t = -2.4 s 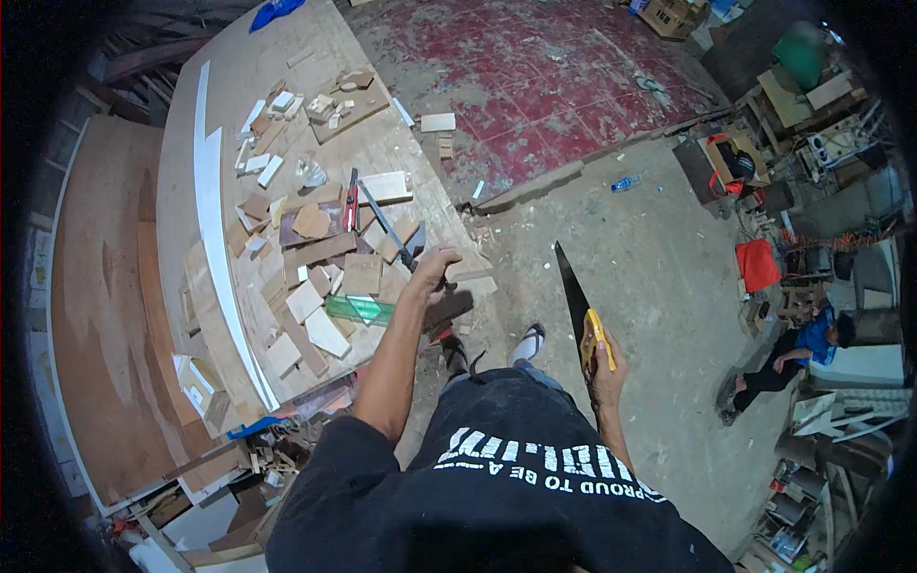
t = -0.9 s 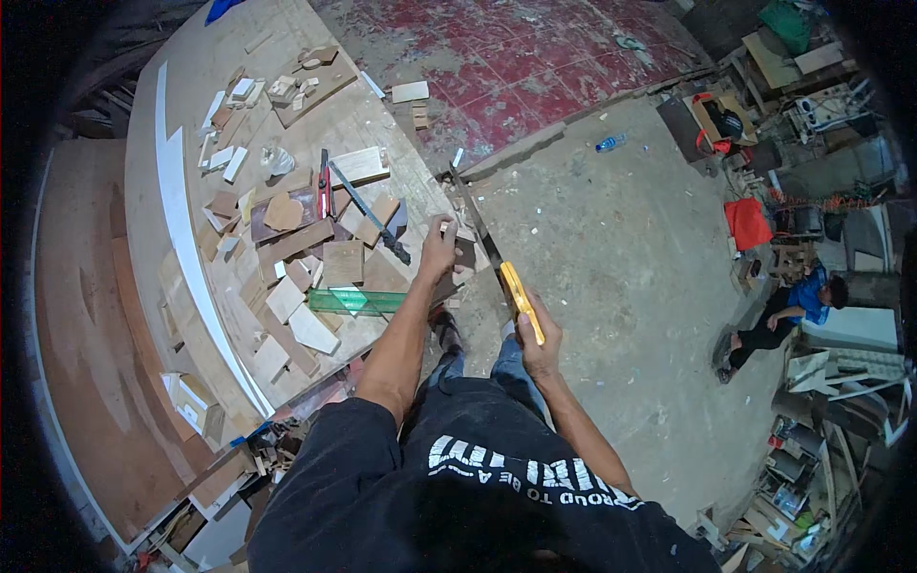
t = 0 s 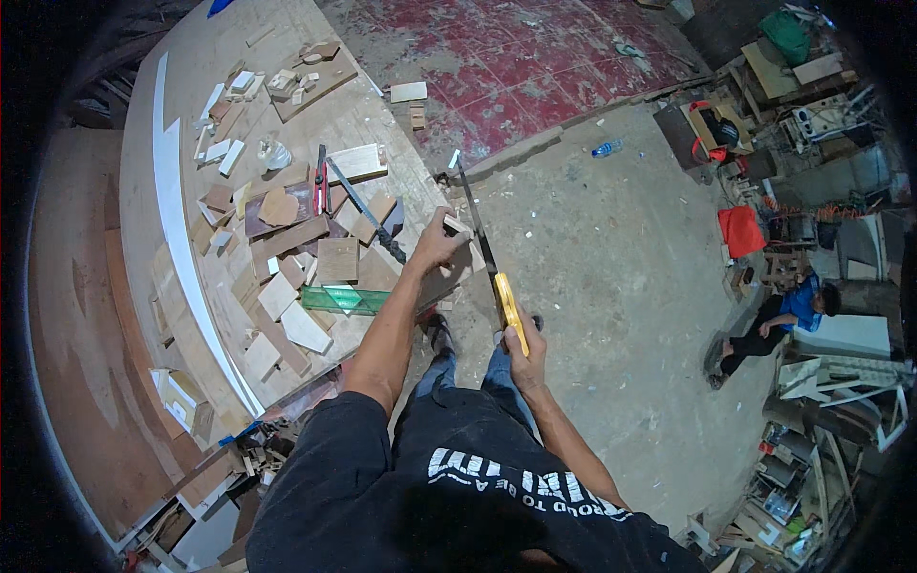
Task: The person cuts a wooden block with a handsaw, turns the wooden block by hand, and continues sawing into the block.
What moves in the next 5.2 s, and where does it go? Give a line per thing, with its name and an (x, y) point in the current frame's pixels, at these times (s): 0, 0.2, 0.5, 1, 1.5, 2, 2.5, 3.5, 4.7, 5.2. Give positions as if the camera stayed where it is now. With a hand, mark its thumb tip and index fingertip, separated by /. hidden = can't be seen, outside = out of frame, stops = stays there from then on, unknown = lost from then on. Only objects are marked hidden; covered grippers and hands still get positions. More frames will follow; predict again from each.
handsaw with yellow handle: (493, 269) (487, 276) (483, 263) (483, 284) (533, 326) (491, 249) (478, 244) (521, 355) (482, 243) (517, 320)
right hand: (508, 328)/(511, 305) (504, 334)/(510, 310) (499, 321)/(507, 299) (500, 336)/(506, 311) (551, 400)/(559, 373) (508, 306)/(514, 284) (496, 298)/(501, 276) (547, 409)/(551, 389) (505, 283)/(506, 263) (551, 373)/(553, 354)

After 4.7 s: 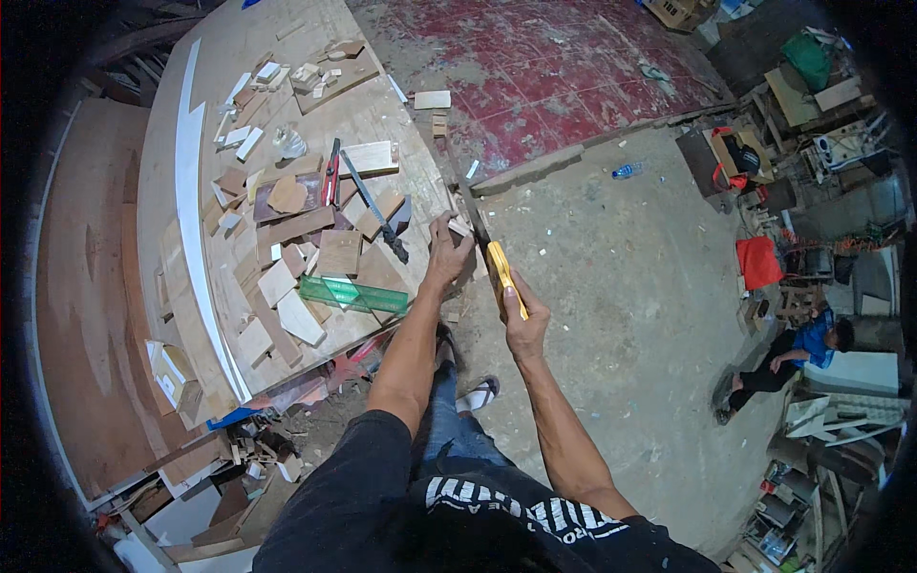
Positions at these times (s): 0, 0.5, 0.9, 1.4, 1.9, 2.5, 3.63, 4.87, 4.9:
handsaw with yellow handle: (489, 246) (519, 331) (530, 314) (483, 236) (489, 263) (554, 348) (481, 226) (494, 231) (491, 228)
right hand: (508, 290)/(512, 270) (550, 390)/(554, 371) (564, 380)/(569, 357) (510, 280)/(512, 262) (514, 314)/(517, 292) (565, 418)/(578, 390) (500, 273)/(506, 251) (517, 284)/(527, 258) (513, 281)/(522, 255)

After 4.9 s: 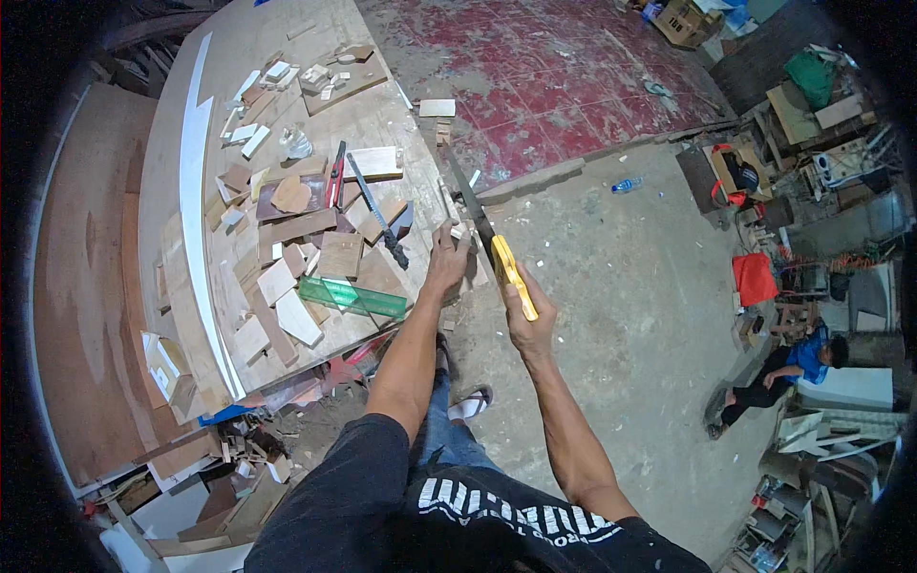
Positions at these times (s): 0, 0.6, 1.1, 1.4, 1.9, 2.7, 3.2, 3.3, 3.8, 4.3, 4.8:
handsaw with yellow handle: (490, 238) (483, 240) (484, 248) (494, 252) (541, 353) (486, 238) (497, 262) (501, 274) (559, 346) (490, 246) (499, 264)
right hand: (510, 290)/(520, 265) (504, 286)/(513, 266) (504, 296)/(511, 277) (517, 303)/(523, 284) (568, 412)/(574, 392) (509, 280)/(515, 263) (522, 314)/(528, 294) (525, 331)/(533, 310) (571, 411)/(583, 387) (504, 296)/(514, 275) (507, 321)/(518, 299)

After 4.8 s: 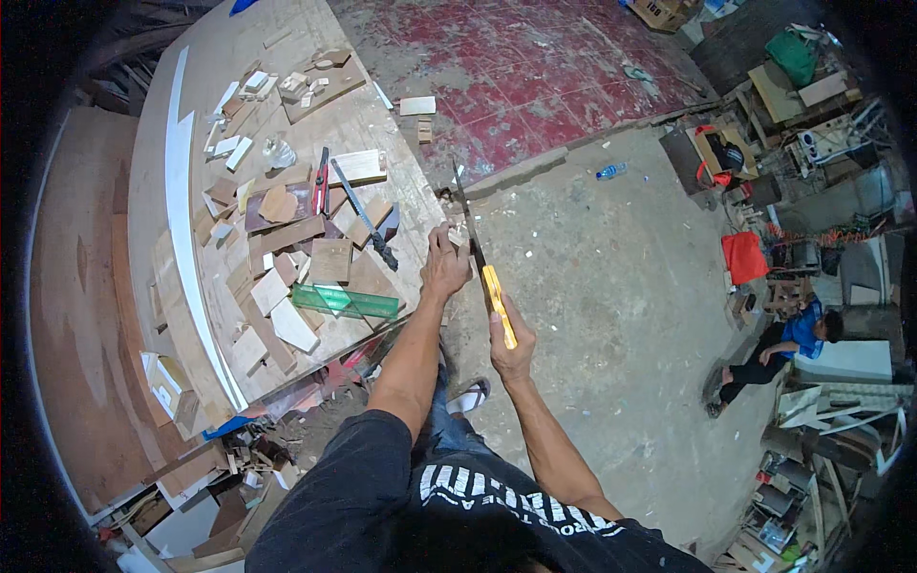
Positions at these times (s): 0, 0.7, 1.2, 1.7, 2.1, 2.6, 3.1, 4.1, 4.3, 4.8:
handsaw with yellow handle: (481, 261) (611, 363) (543, 418) (544, 423) (546, 406) (573, 382) (594, 347) (495, 217) (488, 225) (484, 237)
small wooden block: (457, 236) (404, 302) (514, 333) (514, 333) (522, 334) (521, 304) (471, 275) (458, 269) (453, 289) (447, 268)
left hand: (462, 245)/(443, 223) (434, 305)/(422, 288) (446, 394)/(440, 386) (509, 345)/(515, 330) (530, 334)/(529, 326) (511, 306)/(528, 272) (473, 304)/(473, 266) (447, 272)/(474, 269) (443, 276)/(455, 284) (448, 256)/(434, 252)
right hand: (493, 315)/(503, 293) (613, 414)/(620, 400) (530, 449)/(540, 438) (511, 462)/(514, 449) (526, 447)/(526, 436) (549, 427)/(549, 416) (563, 394)/(567, 381) (490, 287)/(503, 237) (479, 292)/(483, 242) (458, 282)/(465, 268)

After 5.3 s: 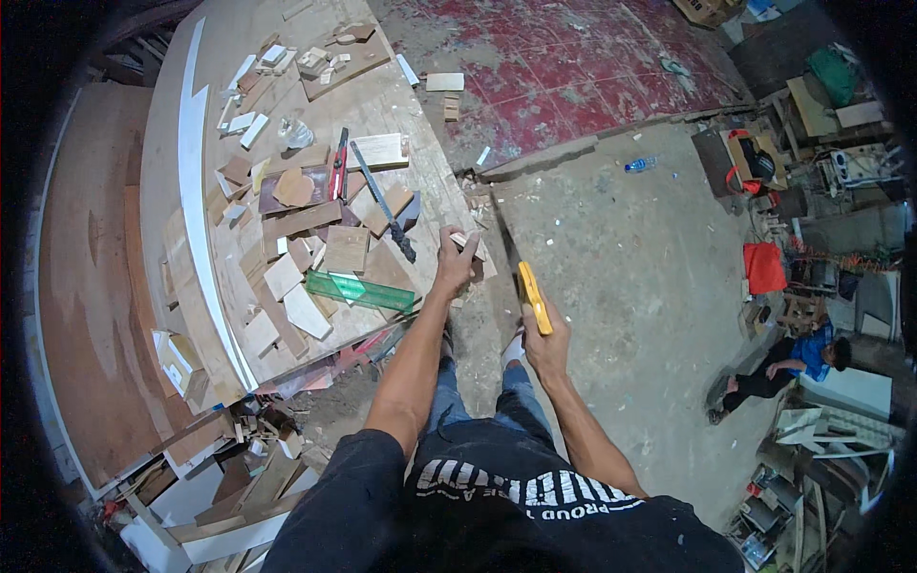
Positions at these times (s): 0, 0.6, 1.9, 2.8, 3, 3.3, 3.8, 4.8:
handsaw with yellow handle: (519, 266) (512, 299) (491, 291) (509, 281) (503, 290) (505, 278) (505, 277) (505, 303)
small wooden block: (463, 244) (469, 243) (469, 240) (486, 240) stops
right hand: (525, 308)/(536, 288) (520, 359)/(538, 332) (498, 336)/(518, 312) (501, 331)/(517, 311) (499, 330)/(516, 309) (505, 321)/(523, 302) (505, 317)/(520, 299) (503, 338)/(514, 318)

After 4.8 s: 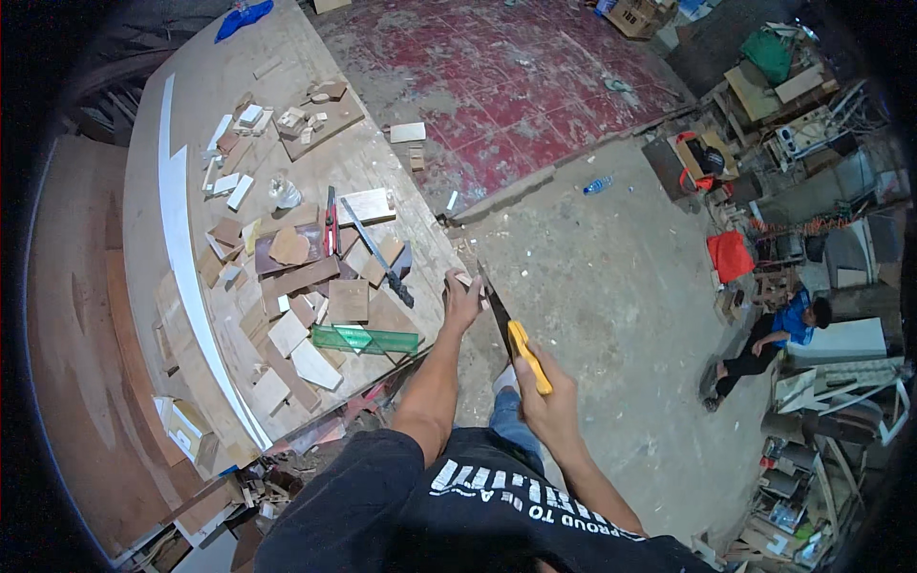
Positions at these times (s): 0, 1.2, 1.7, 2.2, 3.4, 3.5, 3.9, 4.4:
handsaw with yellow handle: (509, 327) (516, 329) (501, 319) (498, 310) (490, 304) (492, 294) stops
left hand: (477, 278)/(457, 271) (471, 275)/(453, 268) (472, 278)/(453, 269) (470, 270)/(457, 268) (463, 268)/(460, 270) (465, 267)/(463, 268) stops
right hand: (513, 355)/(518, 338) (520, 354)/(528, 331) (513, 334)/(515, 323) (506, 348)/(515, 322) (501, 341)/(509, 322) (497, 329)/(504, 310) (508, 325)/(513, 310) (504, 334)/(513, 314)

